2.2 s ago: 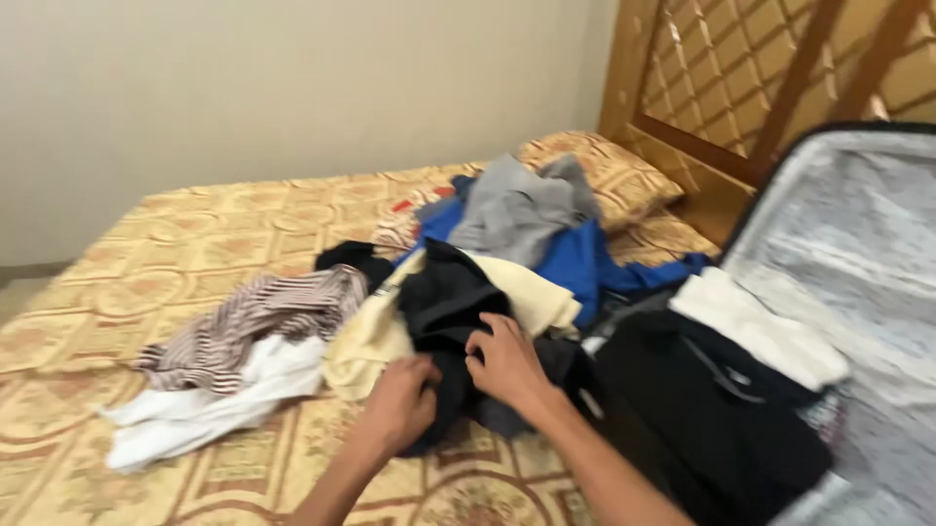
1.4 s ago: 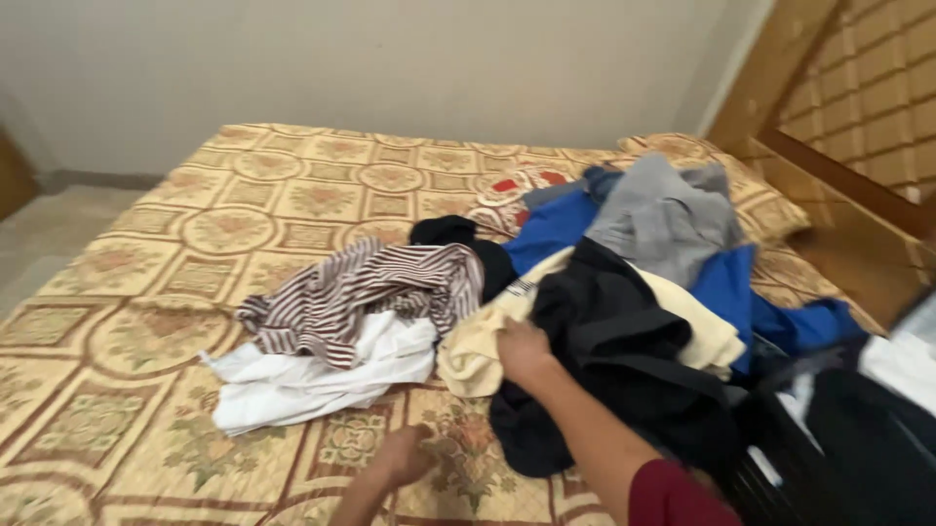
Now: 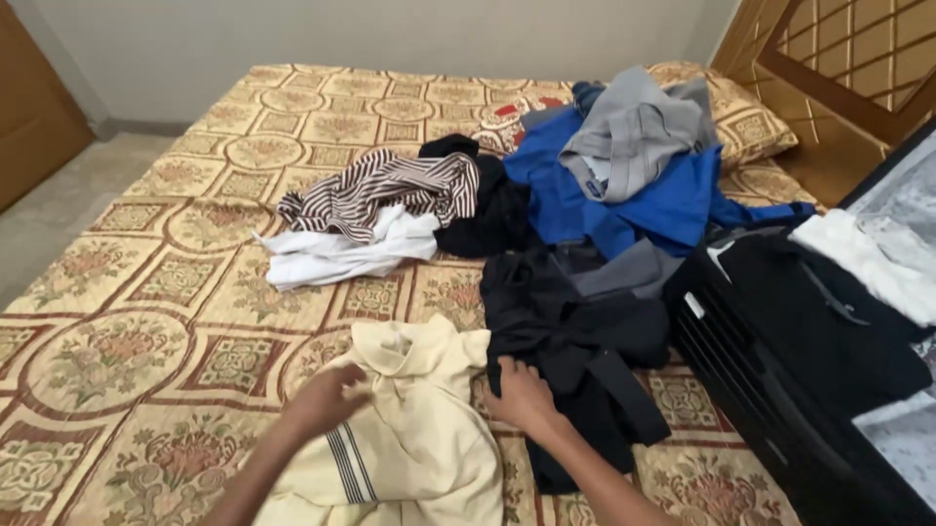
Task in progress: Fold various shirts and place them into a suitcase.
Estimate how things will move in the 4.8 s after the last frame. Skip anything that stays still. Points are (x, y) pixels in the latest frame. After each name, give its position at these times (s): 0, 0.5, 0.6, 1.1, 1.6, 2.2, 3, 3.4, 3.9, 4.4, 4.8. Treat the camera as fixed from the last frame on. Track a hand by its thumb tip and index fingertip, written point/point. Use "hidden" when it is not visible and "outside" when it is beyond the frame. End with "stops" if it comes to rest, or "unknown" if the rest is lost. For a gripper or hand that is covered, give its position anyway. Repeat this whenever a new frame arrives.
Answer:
cream polo shirt with dark stripes: (402, 438) (408, 447) (403, 457) (396, 454) (315, 471) (235, 458) (241, 455) (270, 511) (280, 515) stops
large black garment: (570, 358) (573, 365) (569, 356) (610, 220) stops
left hand: (370, 396)/(360, 378) (410, 444)/(406, 420) (410, 448)/(409, 437) (322, 440)/(310, 404) (251, 429)/(266, 417) (241, 513)/(218, 462) outside/(304, 523) (288, 462)/(262, 452) (286, 484)/(288, 464) (252, 442)/(246, 431) outside
right hand: (484, 392)/(504, 353) (548, 396)/(559, 363) (569, 364)/(565, 351) (462, 381)/(495, 337) (313, 380)/(292, 375) (332, 380)/(329, 361) (342, 451)/(320, 437) (325, 434)/(335, 423) (342, 452)/(334, 437) (373, 480)/(378, 471) (361, 459)/(367, 458)

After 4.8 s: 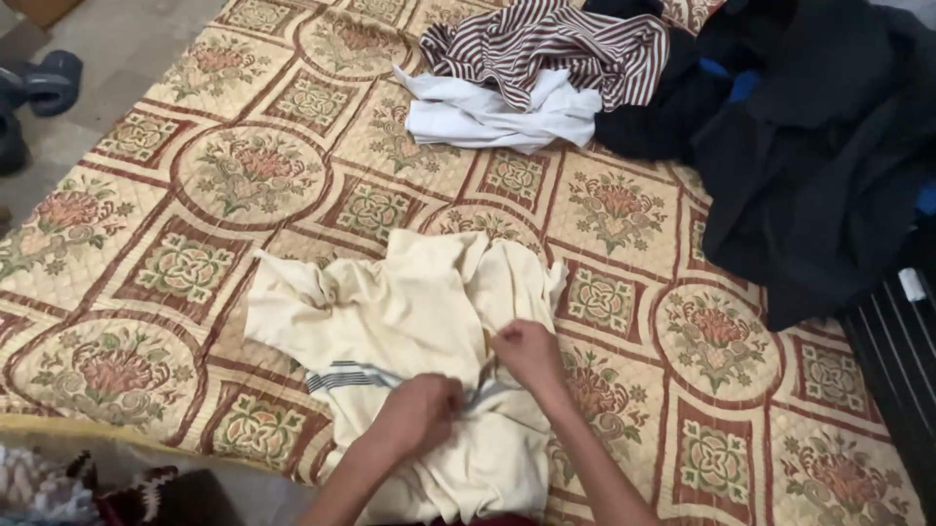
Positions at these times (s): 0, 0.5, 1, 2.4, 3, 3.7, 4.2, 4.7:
cream polo shirt with dark stripes: (427, 365) (426, 378) (425, 384) stops
left hand: (444, 409)/(451, 399) (476, 358)/(474, 333) (466, 354)/(471, 350) (471, 361)/(464, 355) (465, 364)/(465, 354) (465, 334)/(464, 326) (462, 329)/(464, 321) (483, 332)/(478, 329)
right hand: (494, 337)/(497, 337) (496, 350)/(493, 354) (508, 332)/(505, 334) (493, 366)/(490, 372) (497, 346)/(499, 351) (526, 315)/(523, 306) (494, 330)/(513, 319) (493, 332)/(492, 330)

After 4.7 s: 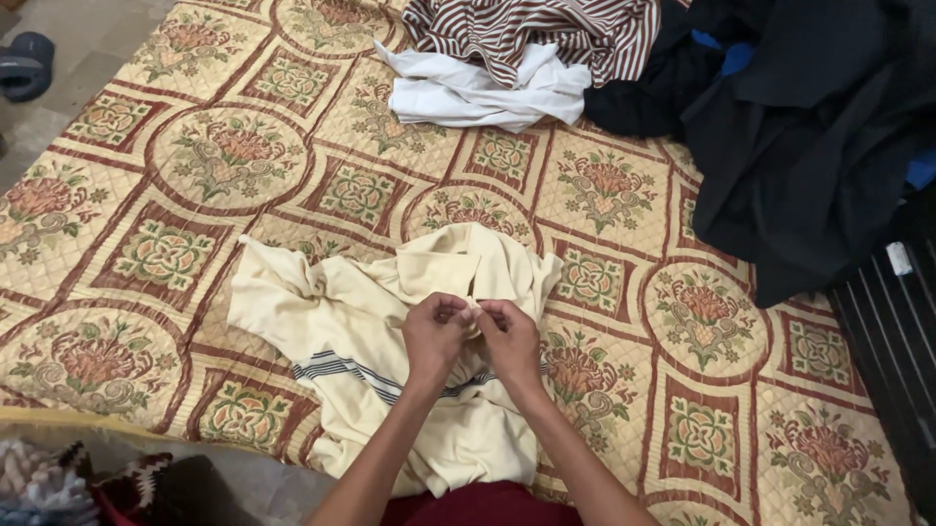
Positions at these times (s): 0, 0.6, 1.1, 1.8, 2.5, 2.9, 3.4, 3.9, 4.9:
cream polo shirt with dark stripes: (409, 365) (405, 368) (404, 366) (437, 364) (434, 383) (439, 358) (661, 300) (520, 340) (485, 332)
left hand: (468, 310)/(463, 307) (459, 321)/(462, 316) (460, 326)/(461, 325) (429, 256)/(401, 260) (375, 257)/(398, 269) (413, 282)/(385, 293) (577, 197)/(593, 204) (445, 310)/(447, 330) (383, 279)/(345, 256)
right hand: (478, 311)/(478, 308) (469, 322)/(471, 317) (466, 335)/(472, 331) (485, 260)/(504, 259) (520, 272)/(504, 274) (557, 234)/(533, 233) (682, 190)/(652, 172) (539, 328)/(563, 312) (603, 295)/(598, 291)

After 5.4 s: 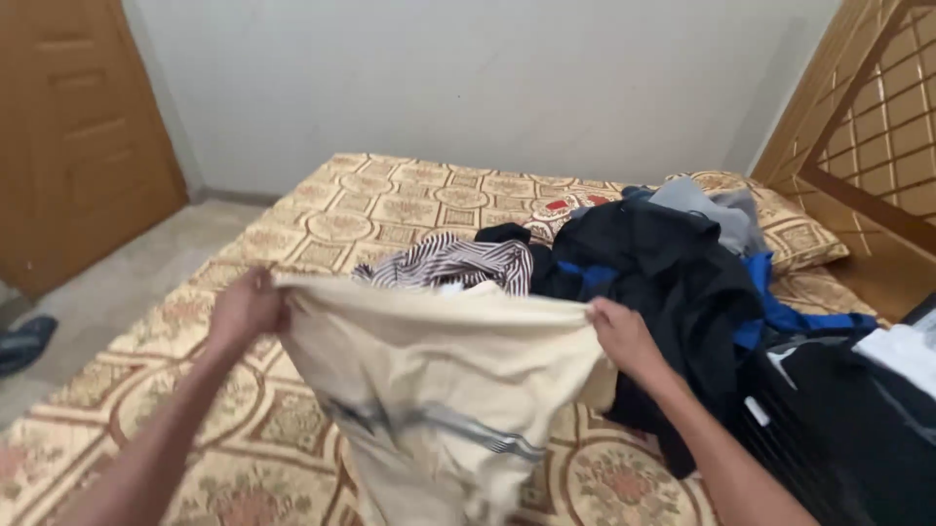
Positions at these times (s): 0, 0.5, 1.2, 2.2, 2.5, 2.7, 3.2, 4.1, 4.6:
cream polo shirt with dark stripes: (442, 402) (450, 357) (421, 360) (395, 384) (399, 419) (417, 479) (414, 520) (412, 430) (411, 409)
left hand: (282, 282)/(281, 285) (255, 223)/(269, 239) (437, 406)/(415, 434) (295, 470)/(308, 473) (291, 516)/(286, 484) outside outside (311, 443)/(279, 431) (276, 517)/(271, 518)
right hand: (599, 309)/(597, 311) (588, 241)/(570, 246) (430, 448)/(427, 435) (461, 447)/(465, 444) (484, 441)/(492, 442) outside outside (540, 411)/(552, 429) (507, 475)/(511, 470)

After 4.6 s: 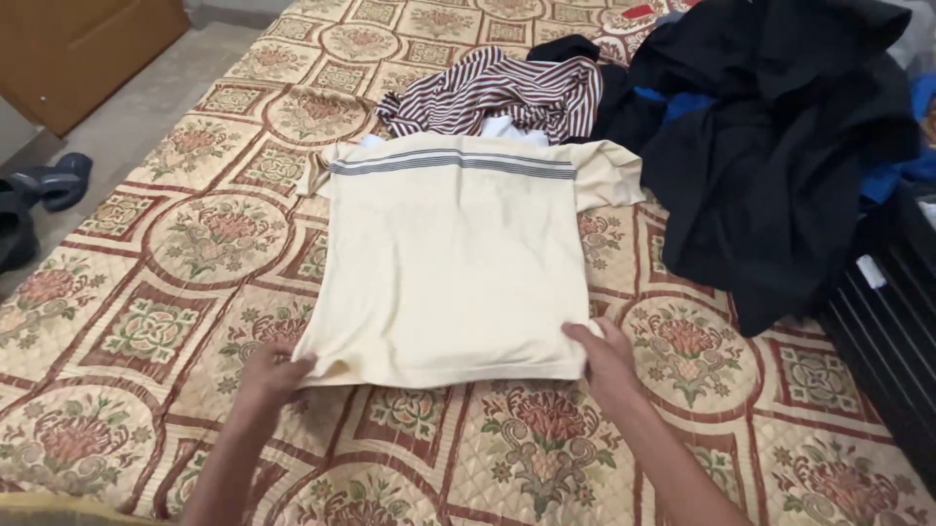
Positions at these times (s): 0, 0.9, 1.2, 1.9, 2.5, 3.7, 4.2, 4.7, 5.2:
cream polo shirt with dark stripes: (453, 256) (446, 274) (454, 285) (459, 284) (455, 335) (461, 328) stops
left hand: (315, 355)/(311, 355) (517, 366)/(513, 369) (524, 348)/(514, 353) (343, 428)/(359, 403) (459, 410)/(451, 367) (429, 272)/(429, 255) (418, 316)/(404, 282) (341, 451)/(318, 410) (284, 525)/(320, 501)
right hand: (564, 331)/(567, 325) (601, 387)/(602, 377) (569, 401)/(595, 358) (626, 423)/(602, 383) (504, 392)/(516, 351) (502, 265)/(518, 241) (520, 330)/(542, 299) (567, 446)/(583, 405) (620, 505)/(598, 473)

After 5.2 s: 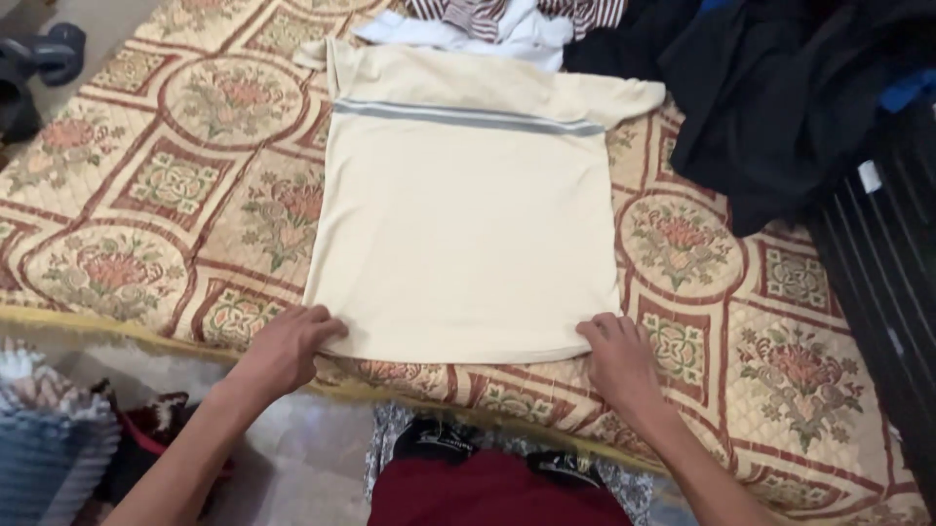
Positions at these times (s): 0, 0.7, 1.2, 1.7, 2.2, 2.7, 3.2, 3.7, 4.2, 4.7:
cream polo shirt with dark stripes: (468, 205) (477, 232) (466, 210) (455, 271) (456, 233) (460, 244) (459, 269) (463, 261) (463, 248) (462, 243)
left hand: (306, 342)/(337, 328) (336, 183)/(339, 176) (373, 308)/(367, 305) (281, 218)/(262, 208) (399, 132)/(399, 114) (381, 210)/(396, 193) (426, 176)/(424, 176) (411, 154)/(396, 153) (402, 175)/(416, 163) (330, 189)/(314, 167)
right hand: (602, 353)/(586, 328) (630, 214)/(615, 204) (596, 308)/(570, 288) (542, 239)/(544, 225) (504, 145)/(509, 123) (532, 201)/(528, 190) (504, 194)/(514, 203) (516, 171)/(505, 179) (518, 201)/(493, 167) (537, 158)/(546, 157)

